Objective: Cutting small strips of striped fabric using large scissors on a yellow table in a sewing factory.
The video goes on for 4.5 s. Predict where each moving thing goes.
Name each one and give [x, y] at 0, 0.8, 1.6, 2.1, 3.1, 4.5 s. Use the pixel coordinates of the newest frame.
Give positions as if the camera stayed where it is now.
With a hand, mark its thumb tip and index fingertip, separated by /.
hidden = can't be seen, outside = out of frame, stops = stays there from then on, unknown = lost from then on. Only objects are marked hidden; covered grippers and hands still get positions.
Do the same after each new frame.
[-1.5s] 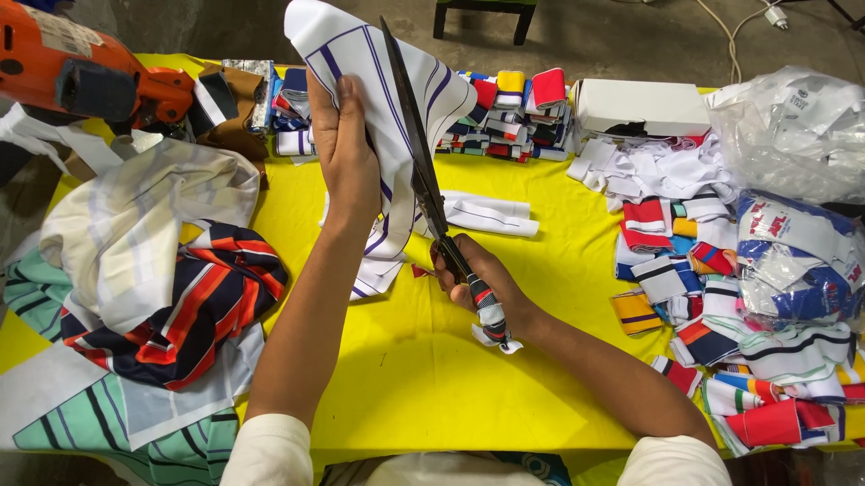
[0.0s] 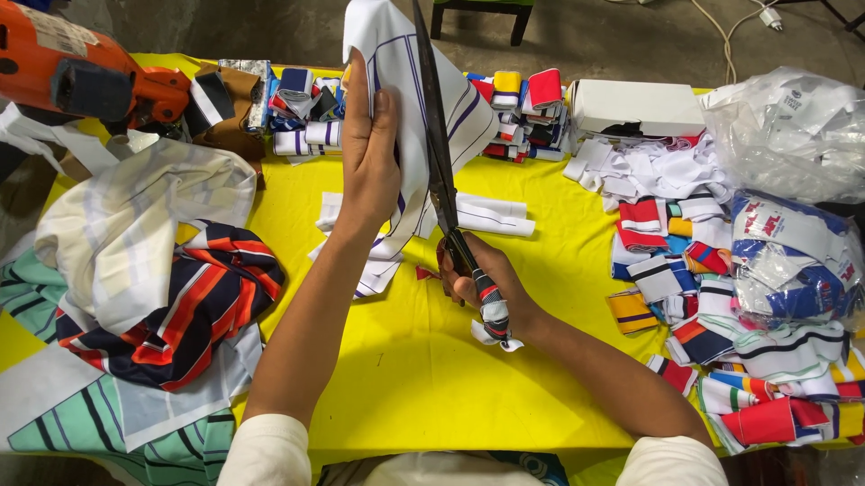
large black scissors with wrapped handles: [445, 209] [448, 205] [419, 218] [438, 207] [437, 208] [451, 203]
white fabric piece with purple stripes: [412, 115] [415, 114] [397, 137] [413, 130] [404, 122] [425, 132]
left hand: [383, 101]/[359, 55] [390, 102]/[362, 49] [341, 90]/[344, 55] [382, 102]/[408, 92] [358, 98]/[388, 90] [392, 117]/[423, 102]
right hand: [460, 282]/[449, 274] [460, 283]/[451, 277] [428, 289]/[433, 285] [451, 283]/[438, 268] [448, 281]/[444, 275] [446, 275]/[449, 272]

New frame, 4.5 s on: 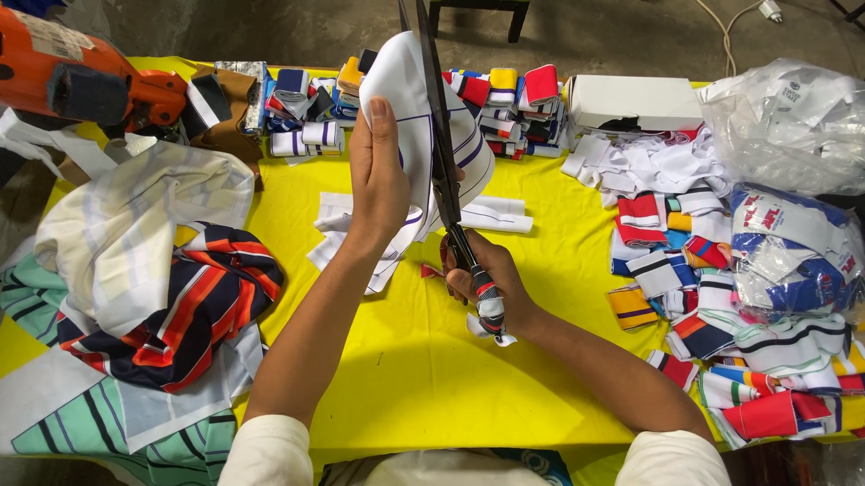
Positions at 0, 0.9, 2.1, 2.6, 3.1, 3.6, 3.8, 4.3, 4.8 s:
large black scissors with wrapped handles: [447, 200] [479, 195] [497, 247] [494, 264] [443, 297] [422, 308] [420, 320] stops
white fabric piece with purple stripes: [419, 128] [431, 168] [439, 222] [439, 222] [370, 162] [389, 179] [445, 181] [447, 228] [470, 245]
bunch of white fabric strips: [362, 250] [362, 250] [320, 176] [561, 206] [541, 236] stops
left hand: [386, 114]/[418, 99] [416, 102]/[440, 85] [319, 174]/[313, 166] [519, 188]/[500, 153] [361, 142]/[364, 144] [369, 138]/[384, 157] [427, 161]/[453, 176] [441, 188]/[459, 160] [467, 216]/[469, 194]
right hand: [444, 272]/[447, 269] [462, 255]/[465, 268] [486, 306]/[500, 294] [483, 323]/[505, 304] [466, 341]/[485, 314] [498, 330]/[473, 281] [461, 247]/[468, 182] [518, 184]/[499, 162] [505, 207]/[498, 179]

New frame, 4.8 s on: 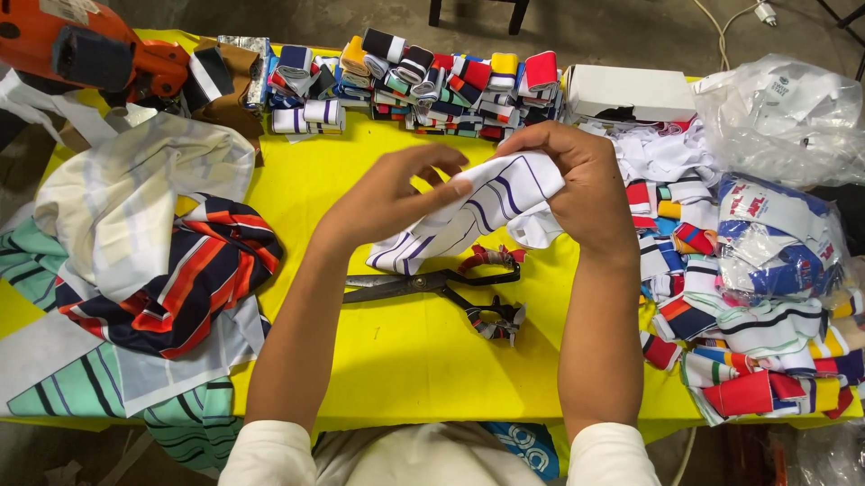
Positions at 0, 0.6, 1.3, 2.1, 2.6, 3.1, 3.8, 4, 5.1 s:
white fabric piece with purple stripes: [473, 205] [432, 188] [444, 180] [486, 175] [498, 188] [442, 188] [461, 156] [488, 172] [471, 155]
left hand: [469, 183]/[471, 165] [433, 146]/[464, 121] [432, 127]/[409, 52] [467, 216]/[458, 156] [455, 230]/[476, 223] [451, 158]/[432, 102] [478, 174]/[447, 95] [471, 205]/[472, 156] [466, 172]/[467, 183]
right hand: [506, 176]/[501, 149] [467, 197]/[465, 140] [489, 152]/[498, 92] [605, 102]/[622, 67] [562, 134]/[578, 97] [495, 213]/[480, 216] [500, 166]/[478, 162] [529, 121]/[514, 127] [477, 147]/[485, 107]

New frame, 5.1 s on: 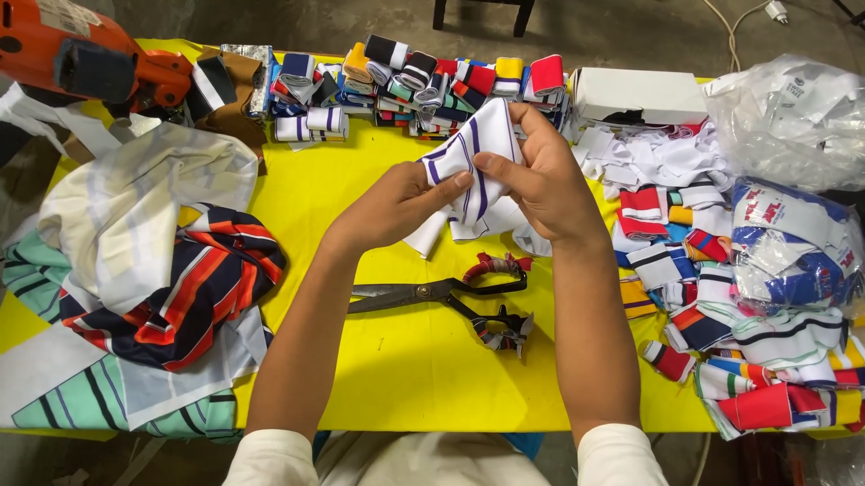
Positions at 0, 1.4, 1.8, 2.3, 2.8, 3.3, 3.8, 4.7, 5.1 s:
large black scissors with wrapped handles: [422, 292] [422, 292] [422, 292] [422, 292] [422, 292] [422, 291] [422, 288] [439, 212] [458, 217]
white fabric piece with purple stripes: [470, 165] [396, 171] [403, 173] [431, 206] [411, 190] [404, 187] [402, 186] [394, 167] [379, 161]
left hand: [466, 180]/[468, 191] [345, 156]/[348, 147] [377, 167]/[375, 154] [436, 225]/[442, 203] [394, 170]/[394, 170] [375, 171]/[377, 158] [377, 169]/[378, 155] [386, 180]/[360, 147] [373, 178]/[350, 140]
right hand: [477, 156]/[485, 114] [476, 295]/[471, 262] [485, 314]/[468, 274] [447, 231]/[449, 233] [456, 231]/[459, 229] [514, 317]/[484, 284] [507, 299]/[480, 276] [473, 265]/[460, 277] [482, 261]/[465, 276]

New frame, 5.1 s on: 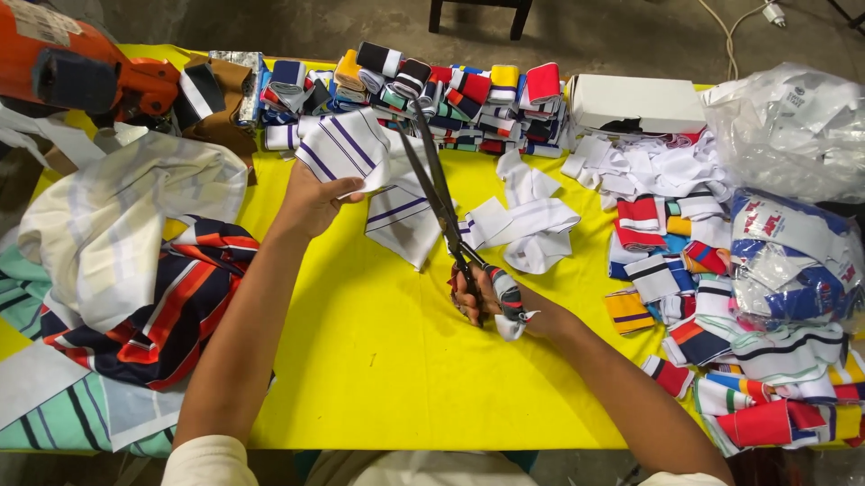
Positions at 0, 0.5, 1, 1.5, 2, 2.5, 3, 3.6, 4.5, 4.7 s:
large black scissors with wrapped handles: [449, 227] [432, 237] [427, 238] [424, 244] [423, 248] [424, 241] [411, 224] [416, 213] stops
white fabric piece with purple stripes: [368, 169] [336, 115] [335, 124] [337, 127] [329, 127] [357, 133] [348, 131] stops
left hand: [361, 187]/[338, 147] [343, 153]/[316, 90] [358, 154]/[323, 94] [346, 143]/[311, 91] [328, 119]/[293, 101] [375, 137]/[338, 114] [376, 137]/[330, 115] [374, 136]/[346, 113] [387, 150]/[326, 105] [385, 138]/[335, 105]
right hand: [473, 272]/[457, 287] [455, 293]/[448, 299] [452, 299]/[447, 303] [451, 302]/[451, 307] [453, 309]/[454, 306] [453, 305]/[453, 305] [442, 289]/[435, 297] [436, 275]/[428, 274] [437, 262]/[429, 270] [442, 259]/[431, 267]

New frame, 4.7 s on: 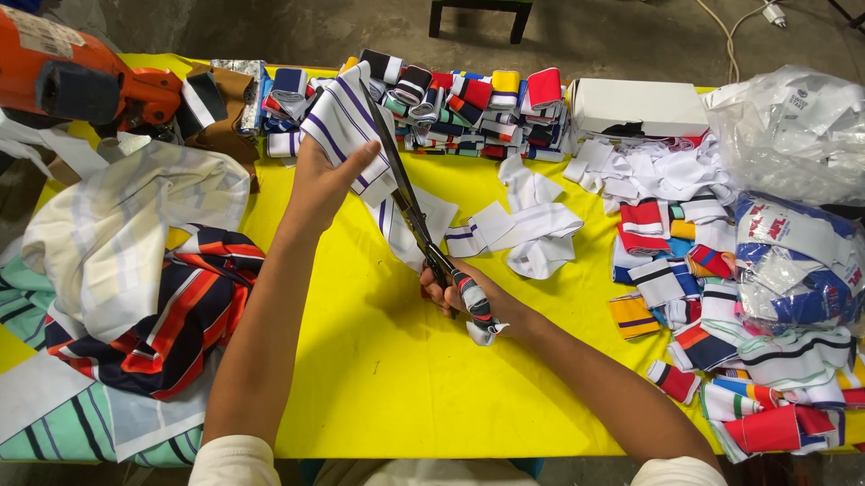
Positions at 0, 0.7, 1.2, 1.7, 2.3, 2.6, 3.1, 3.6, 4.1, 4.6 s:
left hand: [385, 147]/[335, 114] [397, 160]/[324, 113] [393, 171]/[324, 119] [390, 176]/[322, 113] [390, 158]/[318, 103] [386, 171]/[336, 108] [379, 151]/[328, 117] [384, 156]/[328, 114] [382, 159]/[320, 115] [375, 152]/[323, 113]
right hand: [444, 267]/[432, 276] [435, 260]/[430, 276] [436, 266]/[431, 283] [435, 298]/[431, 287] [427, 309]/[432, 294] [430, 307]/[428, 286] [436, 296]/[430, 285] [430, 304]/[429, 287] [430, 303]/[424, 289] [424, 306]/[430, 295]

